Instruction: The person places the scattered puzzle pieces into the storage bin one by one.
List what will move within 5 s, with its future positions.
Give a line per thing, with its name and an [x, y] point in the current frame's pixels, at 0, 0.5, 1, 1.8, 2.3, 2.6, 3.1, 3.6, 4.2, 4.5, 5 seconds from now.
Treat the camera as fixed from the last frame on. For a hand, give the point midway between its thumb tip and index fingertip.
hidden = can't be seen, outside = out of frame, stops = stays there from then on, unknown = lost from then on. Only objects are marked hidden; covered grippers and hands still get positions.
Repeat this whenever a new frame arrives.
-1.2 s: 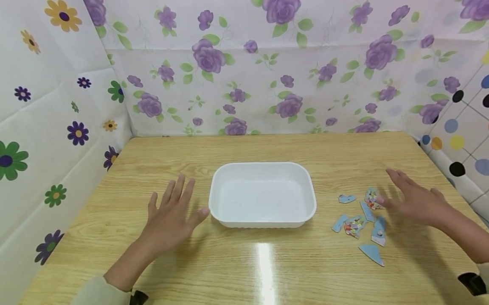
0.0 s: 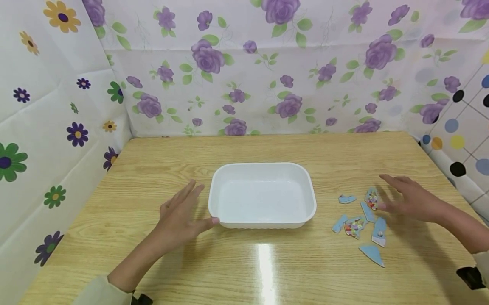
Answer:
multicolored patterned puzzle piece: [372, 199] [372, 199] [372, 199] [372, 200] [372, 200] [372, 201] [374, 199] [373, 194] [368, 185] [365, 179] [357, 171]
left hand: [210, 201] [216, 204] stops
right hand: [372, 189] [370, 191] [366, 194] [365, 198] [365, 198] [367, 198] [369, 196] [369, 191] [363, 182] [360, 175] [353, 167]

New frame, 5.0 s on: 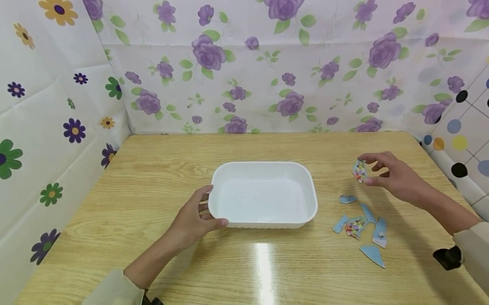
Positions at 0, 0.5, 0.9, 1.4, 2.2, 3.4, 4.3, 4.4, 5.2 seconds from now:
multicolored patterned puzzle piece: [359, 171] [348, 162] [337, 155] [320, 154] [289, 149] [247, 165] [233, 175] [232, 177] [227, 183]
right hand: [355, 167] [344, 159] [332, 153] [316, 150] [285, 146] [245, 163] [230, 174] [229, 176] [223, 182]

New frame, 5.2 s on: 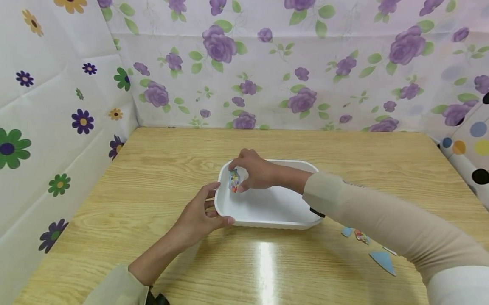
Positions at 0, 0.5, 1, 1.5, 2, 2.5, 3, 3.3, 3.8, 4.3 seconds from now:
multicolored patterned puzzle piece: [235, 180] [240, 190] stops
right hand: [231, 180] [234, 179] [239, 172] [246, 168] [259, 162] [279, 159] [294, 158] [311, 160] [324, 164] [337, 172]

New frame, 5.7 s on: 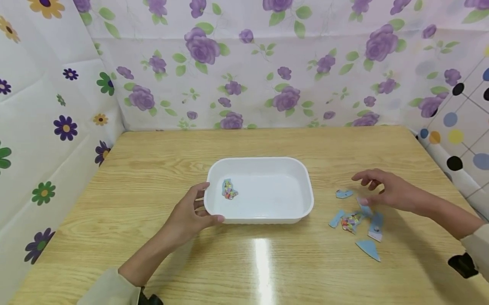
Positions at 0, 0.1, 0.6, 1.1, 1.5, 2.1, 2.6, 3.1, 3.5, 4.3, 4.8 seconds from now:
blue puzzle piece with white end: [376, 227] [376, 227] [376, 227] [376, 227] [376, 227] [374, 225] [374, 225] [375, 221] [375, 213] [365, 191] [360, 181]
right hand: [350, 189] [353, 190] [361, 203] [369, 215] [371, 223] [368, 224] [367, 224] [369, 219] [369, 210] [360, 190] [356, 180]

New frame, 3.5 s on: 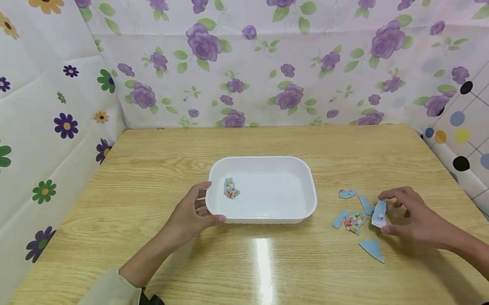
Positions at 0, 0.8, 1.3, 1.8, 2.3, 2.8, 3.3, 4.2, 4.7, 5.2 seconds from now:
blue puzzle piece with white end: [380, 214] [370, 192] [365, 182] [354, 171] [339, 161] [329, 159] [316, 154] [282, 159] [268, 160] [260, 172]
right hand: [373, 211] [364, 191] [360, 180] [348, 169] [335, 159] [325, 157] [312, 152] [279, 156] [266, 159] [256, 171]

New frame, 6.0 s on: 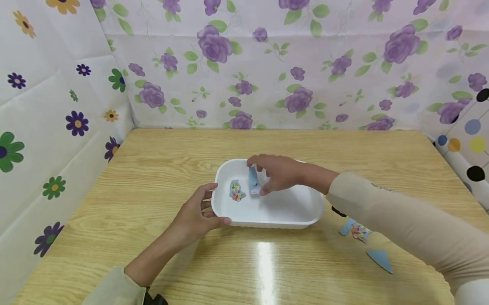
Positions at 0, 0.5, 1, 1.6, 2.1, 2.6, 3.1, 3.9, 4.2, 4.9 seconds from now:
right hand: [250, 179] [251, 175] [256, 175] [272, 171] [276, 173] [294, 169] [314, 167] [335, 174] [341, 179] [364, 192]

